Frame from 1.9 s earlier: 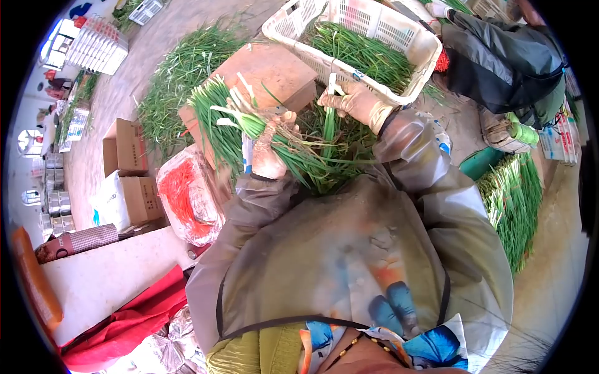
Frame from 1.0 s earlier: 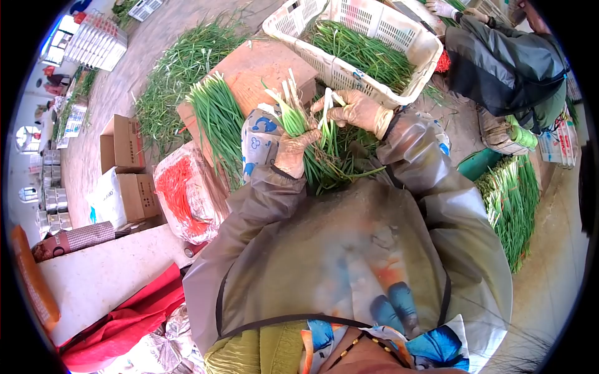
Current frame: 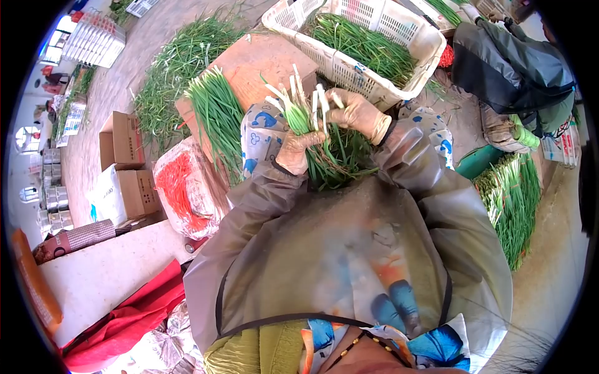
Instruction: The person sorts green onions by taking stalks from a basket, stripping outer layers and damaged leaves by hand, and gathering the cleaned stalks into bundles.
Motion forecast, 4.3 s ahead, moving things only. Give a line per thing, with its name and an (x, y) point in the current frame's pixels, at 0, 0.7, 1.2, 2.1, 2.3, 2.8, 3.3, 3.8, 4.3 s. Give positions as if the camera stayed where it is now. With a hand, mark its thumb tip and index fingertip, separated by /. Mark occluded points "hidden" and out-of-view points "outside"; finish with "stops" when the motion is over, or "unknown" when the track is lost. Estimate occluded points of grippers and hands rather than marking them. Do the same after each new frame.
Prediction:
bunch of unpeeled green onions: (303, 131) (299, 129) (306, 127) (291, 126) (291, 125) (290, 126) (296, 117) (285, 129) (296, 123)
bunch of peeled green onions: (333, 126) (332, 121) (344, 107) (366, 120) (369, 117) (357, 105) (333, 113) (389, 90) (406, 85)
left hand: (324, 138)/(321, 120) (315, 126)/(316, 114) (322, 132)/(328, 113) (308, 125)/(311, 121) (309, 123)/(310, 118) (307, 122)/(310, 116) (315, 116)/(311, 111) (298, 120)/(294, 116) (304, 123)/(303, 105)
right hand: (326, 117)/(321, 106) (322, 93)/(318, 97) (318, 101)/(315, 91) (351, 92)/(346, 87) (355, 83)/(349, 78) (326, 91)/(326, 90) (315, 105)/(313, 92) (378, 43)/(368, 46) (391, 43)/(384, 46)

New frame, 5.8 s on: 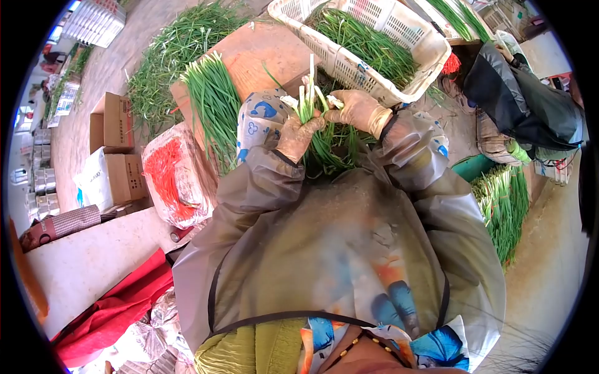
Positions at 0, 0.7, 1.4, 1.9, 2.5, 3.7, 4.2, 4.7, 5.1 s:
bunch of unpeeled green onions: (306, 117) (302, 124) (295, 129) (303, 124) (301, 120) (299, 114) (305, 124) (307, 119) (305, 125)
bunch of peeled green onions: (348, 123) (379, 112) (378, 117) (343, 125) (345, 130) (346, 127) (369, 114) (347, 124) (380, 115)
left hand: (321, 120)/(319, 116) (308, 116)/(314, 106) (306, 116)/(307, 111) (320, 118)/(322, 117) (318, 124)/(315, 121) (323, 119)/(317, 103) (319, 124)/(319, 119) (325, 124)/(328, 121) (316, 120)/(319, 102)
right hand: (327, 115)/(329, 102) (358, 81)/(352, 77) (363, 83)/(358, 86) (317, 113)/(323, 111) (326, 122)/(332, 112) (326, 110)/(327, 108) (348, 96)/(352, 94) (324, 108)/(324, 107) (373, 82)/(368, 91)

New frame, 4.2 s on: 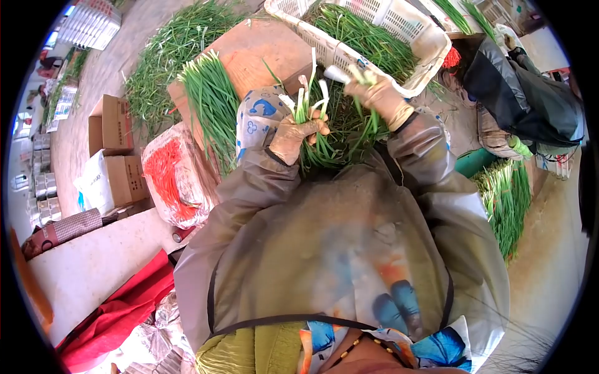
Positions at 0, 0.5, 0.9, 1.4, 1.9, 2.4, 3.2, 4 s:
bunch of unpeeled green onions: (304, 122) (307, 116) (304, 122) (311, 119) (309, 120) (301, 120) (294, 116) (316, 112)
bunch of peeled green onions: (370, 110) (347, 121) (380, 111) (350, 120) (363, 124) (382, 111) (355, 119) (347, 132)
left hand: (319, 122)/(319, 116) (324, 122)/(328, 118) (316, 117)/(318, 99) (324, 123)/(325, 111) (323, 121)/(324, 114) (315, 121)/(314, 114) (310, 115)/(314, 117) (319, 119)/(312, 111)
right hand: (347, 92)/(351, 90) (323, 105)/(323, 105) (373, 78)/(368, 87) (326, 99)/(326, 97) (338, 108)/(336, 107) (358, 81)/(359, 77) (334, 114)/(337, 108) (327, 132)/(330, 132)

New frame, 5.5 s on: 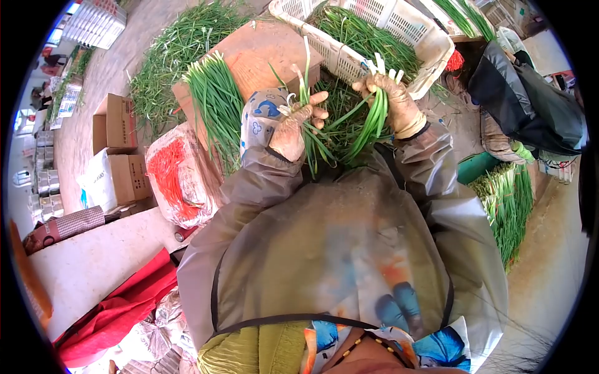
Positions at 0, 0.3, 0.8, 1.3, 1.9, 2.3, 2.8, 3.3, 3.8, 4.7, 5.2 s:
bunch of unpeeled green onions: (307, 122) (317, 120) (315, 120) (313, 118) (314, 121) (304, 119) (315, 122) (307, 122) (291, 118) hidden hidden
bunch of peeled green onions: (377, 110) (350, 116) (348, 121) (350, 121) (357, 128) (355, 130) (354, 129) (373, 118) (413, 87) (357, 109) (335, 136)
left hand: (310, 107)/(323, 100) (330, 118)/(336, 109) (324, 116)/(331, 108) (323, 116)/(327, 113) (323, 118)/(325, 119) (305, 110)/(309, 112) (329, 127)/(326, 116) (324, 127)/(317, 117) (285, 100)/(300, 97) (338, 111)/(321, 62) (347, 130)/(359, 123)
right hand: (376, 76)/(371, 86) (330, 92)/(330, 83) (331, 97)/(335, 88) (327, 107)/(333, 104) (331, 118)/(337, 114) (335, 126)/(338, 120) (333, 119)/(338, 115) (355, 93)/(360, 87) (408, 51)/(409, 52) (342, 87)/(338, 80) (343, 53)/(329, 47)

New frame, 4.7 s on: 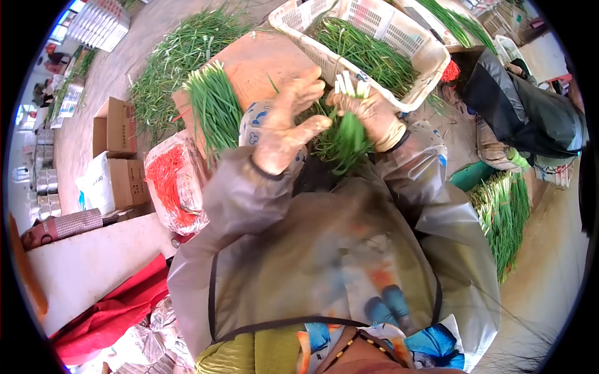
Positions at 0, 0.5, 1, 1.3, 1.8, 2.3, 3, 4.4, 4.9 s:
bunch of peeled green onions: (351, 122) (329, 148) (134, 96) (178, 118) (216, 96) (204, 105) stops
thick bunch of unpeeled green onions: hidden hidden hidden hidden hidden hidden hidden (360, 49) (363, 63)
left hand: (331, 124)/(316, 76) (340, 142)/(353, 135) (117, 90)/(123, 75) (164, 90)/(171, 88) (197, 77)/(195, 83) (303, 41)/(299, 32) (348, 76)/(351, 69) (356, 83)/(357, 75) (357, 86)/(358, 78)
right hand: (336, 101)/(332, 93) (337, 67)/(325, 61) (346, 100)/(342, 101) (336, 133)/(335, 132) (332, 128)/(328, 127) (386, 98)/(392, 98) (377, 113)/(383, 111) (377, 74)/(378, 71) (366, 100)/(370, 99)

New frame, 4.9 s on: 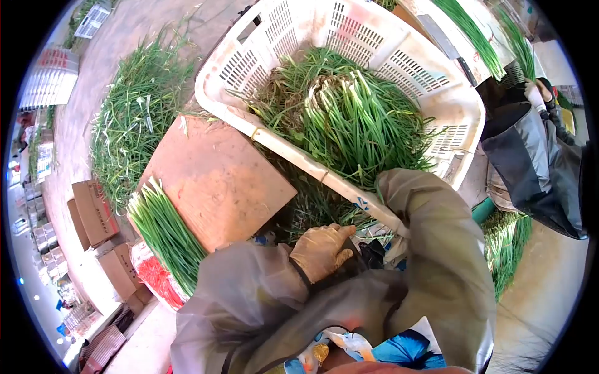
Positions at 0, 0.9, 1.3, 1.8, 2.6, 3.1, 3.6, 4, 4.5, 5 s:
thick bunch of unpeeled green onions: (356, 117) (343, 111) (382, 110) (366, 140) (443, 316) (318, 298) (203, 199) (291, 324) outside (272, 369)
left hand: (349, 252)/(351, 229) (344, 257)/(347, 232) (346, 250)/(350, 226) (360, 166)/(364, 140) (424, 333)/(436, 295) (254, 305)/(295, 281) (303, 294)/(286, 242) (297, 317)/(308, 300) outside outside/(283, 370)
right hand: (361, 180)/(367, 177) (337, 98)/(353, 84) (370, 102)/(375, 85) (384, 190)/(398, 145) (476, 331)/(509, 266) (400, 285)/(404, 272) (187, 204)/(187, 179) (345, 356)/(340, 343) outside (514, 312)/(509, 316)

